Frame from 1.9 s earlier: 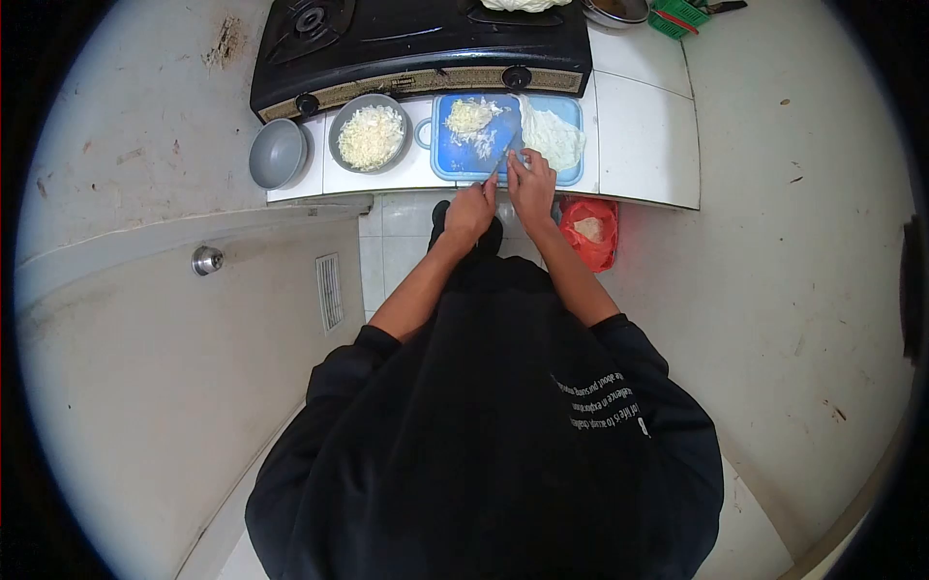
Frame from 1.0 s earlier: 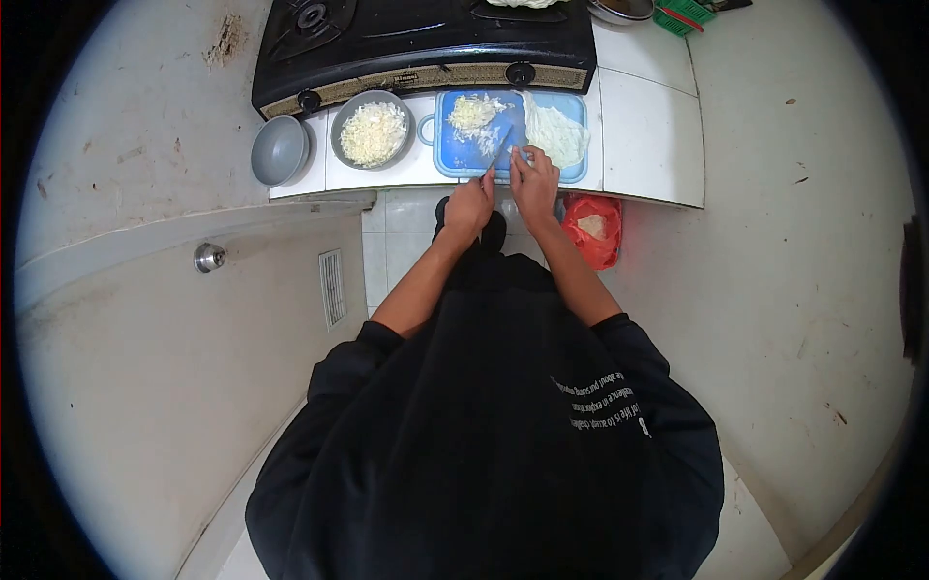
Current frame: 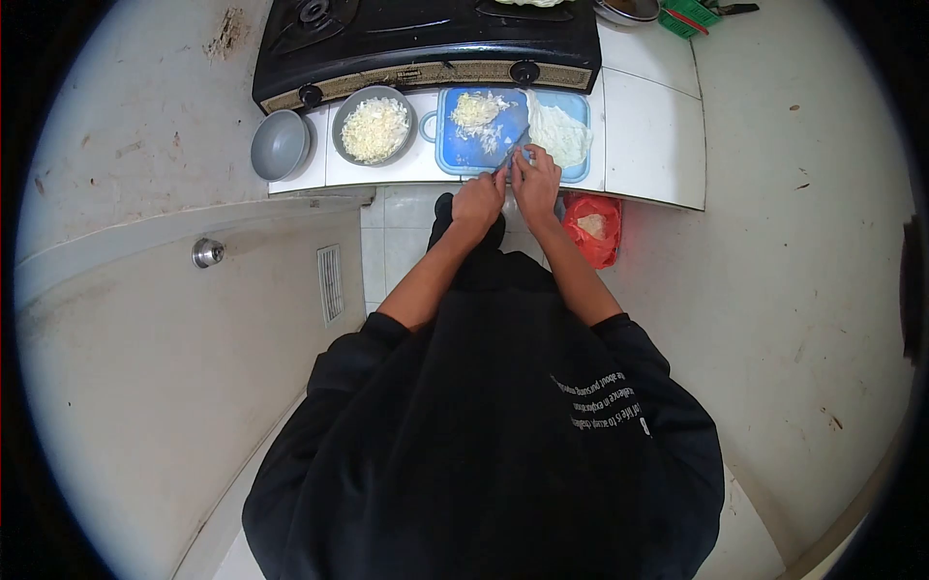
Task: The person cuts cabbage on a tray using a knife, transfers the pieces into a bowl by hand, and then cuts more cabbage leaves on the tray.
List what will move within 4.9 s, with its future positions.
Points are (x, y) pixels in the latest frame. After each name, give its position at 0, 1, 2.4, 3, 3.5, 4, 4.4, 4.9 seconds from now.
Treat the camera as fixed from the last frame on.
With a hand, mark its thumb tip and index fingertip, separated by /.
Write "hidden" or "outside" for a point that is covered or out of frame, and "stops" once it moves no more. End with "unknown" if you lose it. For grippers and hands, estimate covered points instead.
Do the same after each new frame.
left hand: (505, 172)/(488, 189) (491, 185)/(475, 200) (497, 174)/(491, 199) stops

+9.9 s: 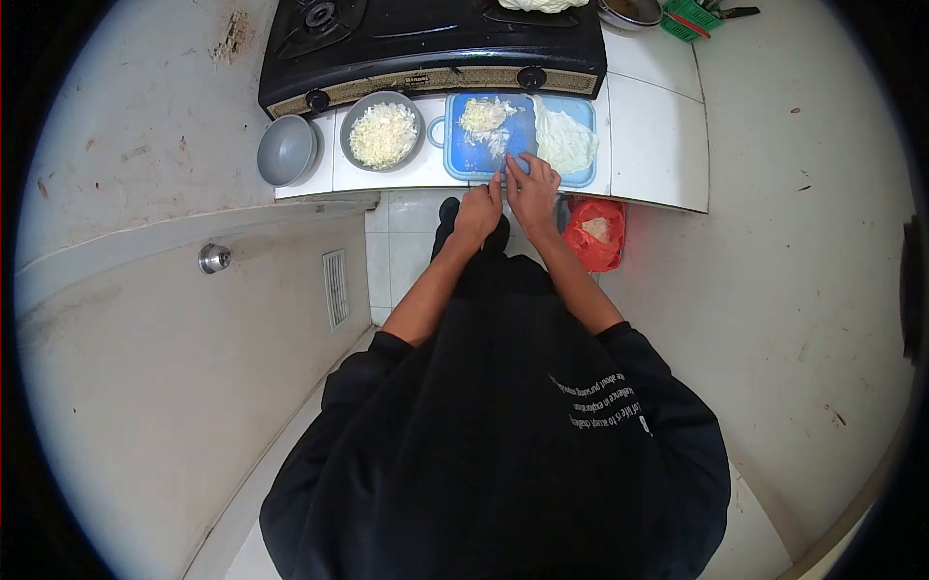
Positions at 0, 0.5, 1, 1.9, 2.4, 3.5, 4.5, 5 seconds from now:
kitchen knife: (504, 157) (503, 156) (507, 163) (459, 126) (471, 130) (466, 130) (483, 127) (438, 123)
pile of chopped cabbage: (485, 119) (485, 119) (485, 119) (485, 119) (485, 126) (482, 122) (515, 121) (469, 96)
left hand: (497, 176)/(490, 198) (497, 178)/(483, 197) (493, 181)/(479, 197) (450, 148)/(445, 171) (459, 149)/(452, 173) (458, 145)/(455, 171) (468, 145)/(463, 183) (427, 142)/(428, 180)
right hand: (510, 173)/(510, 157) (507, 174)/(508, 157) (520, 171)/(520, 157) (504, 120)/(513, 103) (475, 137)/(487, 103) (480, 137)/(475, 118) (519, 117)/(516, 104) (474, 92)/(469, 79)

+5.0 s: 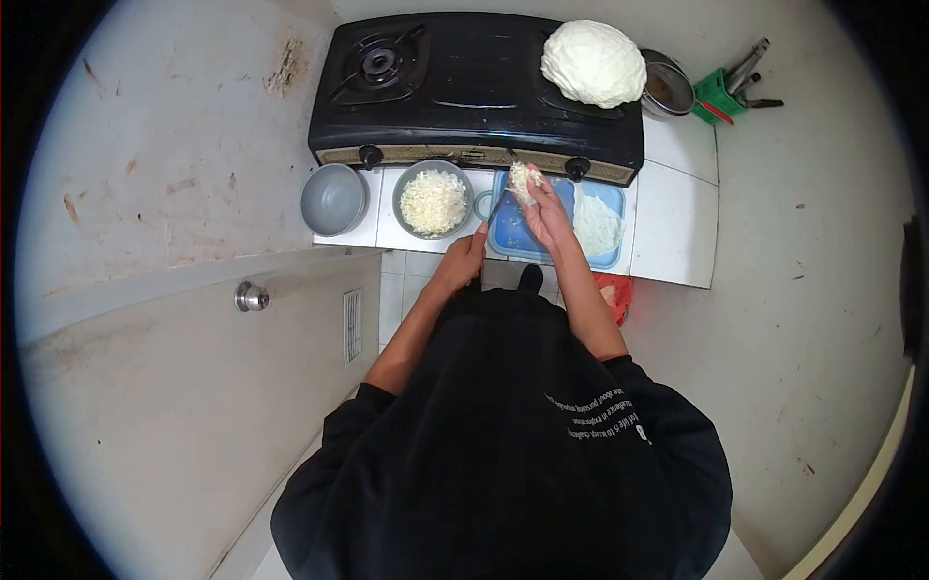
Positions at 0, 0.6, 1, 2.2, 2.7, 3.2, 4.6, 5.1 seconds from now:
kitchen knife: (495, 207) (417, 201) (417, 199) (456, 206) (519, 200) (523, 196) (523, 220) (529, 218)
pile of chopped cabbage: (524, 183) (433, 202) (427, 202) hidden hidden hidden hidden hidden
left hand: (485, 226)/(480, 260) (410, 220)/(418, 253) (410, 219)/(417, 250) (449, 218)/(451, 246) (508, 219)/(492, 237) (510, 213)/(494, 228) (517, 235)/(506, 256) (517, 230)/(495, 247)
right hand: (530, 182)/(524, 165) (445, 198)/(435, 175) (444, 198)/(432, 192) (488, 196)/(484, 185) (544, 200)/(551, 183) (552, 202)/(554, 176) (561, 216)/(560, 197) (566, 219)/(566, 201)

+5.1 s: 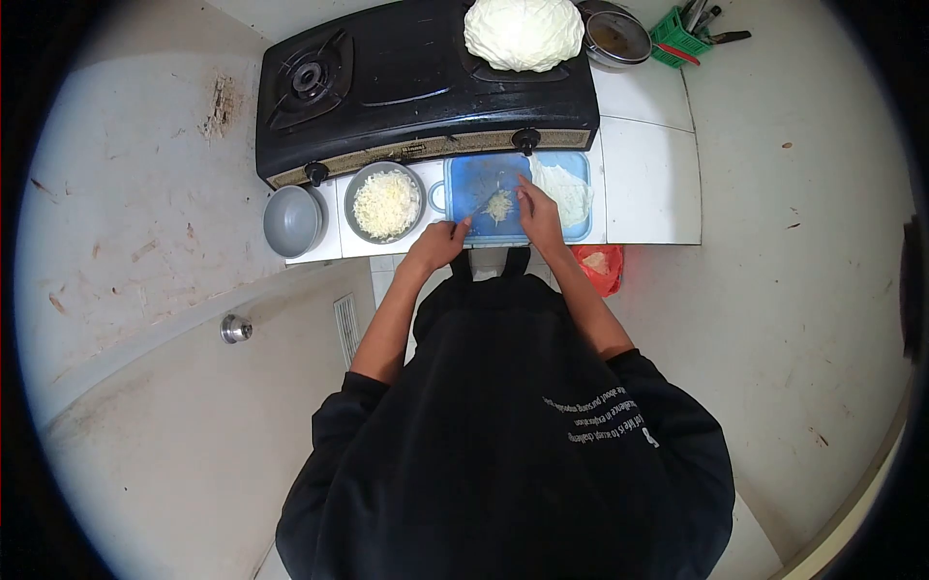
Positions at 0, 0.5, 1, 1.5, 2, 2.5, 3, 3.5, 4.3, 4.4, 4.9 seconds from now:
kitchen knife: (482, 203) (471, 204) (465, 206) (457, 204) (421, 208) (355, 215) (351, 218) (377, 218) (371, 212) (371, 207) (464, 199)
small handful of cabbage bits: (498, 206) (496, 206) (494, 208) (514, 187) (474, 191) (370, 201) hidden hidden hidden hidden hidden
left hand: (469, 219)/(454, 238) (458, 224)/(448, 241) (454, 229)/(446, 248) (447, 230)/(439, 249) (422, 229)/(427, 252) (357, 244)/(374, 261) (350, 241)/(365, 259) (368, 243)/(377, 267) (368, 238)/(381, 262) (369, 233)/(382, 257) (451, 226)/(446, 248)
right hand: (522, 197)/(519, 178) (490, 206)/(498, 175) (500, 225)/(485, 206) (506, 184)/(506, 169) (474, 187)/(471, 175) (379, 211)/(360, 198) (377, 212)/(365, 202) (394, 202)/(386, 186) (388, 212)/(377, 194) (391, 211)/(386, 195) (558, 213)/(584, 205)

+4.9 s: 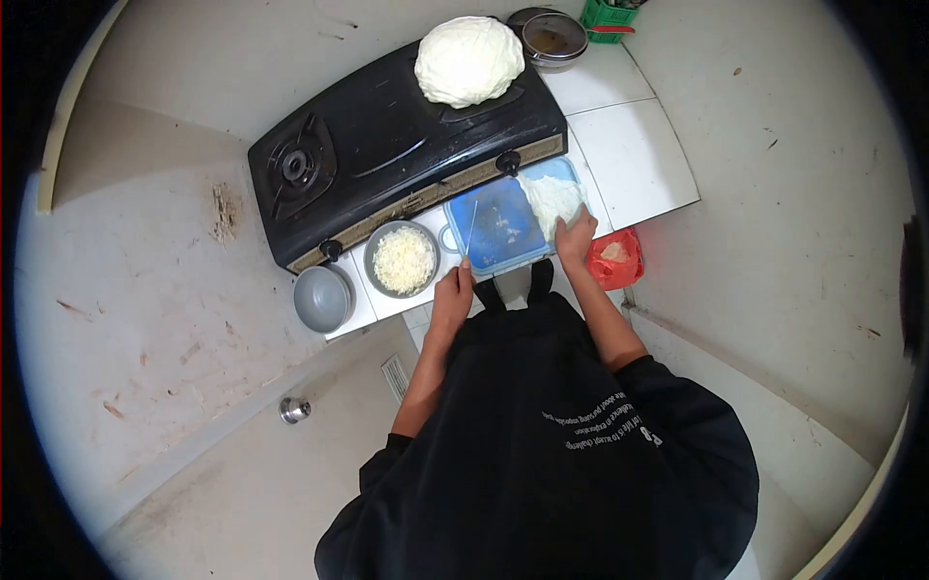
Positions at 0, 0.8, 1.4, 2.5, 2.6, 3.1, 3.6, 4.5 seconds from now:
kitchen knife: (470, 233) (474, 225) (457, 237) (487, 231) (488, 230) (486, 235) (478, 239) (505, 226)
cabbage leaf: (553, 202) (544, 194) (510, 215) (520, 204) stops
left hand: (466, 261)/(468, 283) (470, 253)/(472, 274) (458, 261)/(463, 282) (487, 255)/(487, 273) (489, 254)/(489, 271) (488, 257)/(483, 273) (476, 264)/(477, 279) (506, 246)/(505, 263)
right hand: (559, 219)/(579, 203) (558, 192)/(571, 189) (523, 208)/(531, 197) (507, 233)/(493, 211) stops

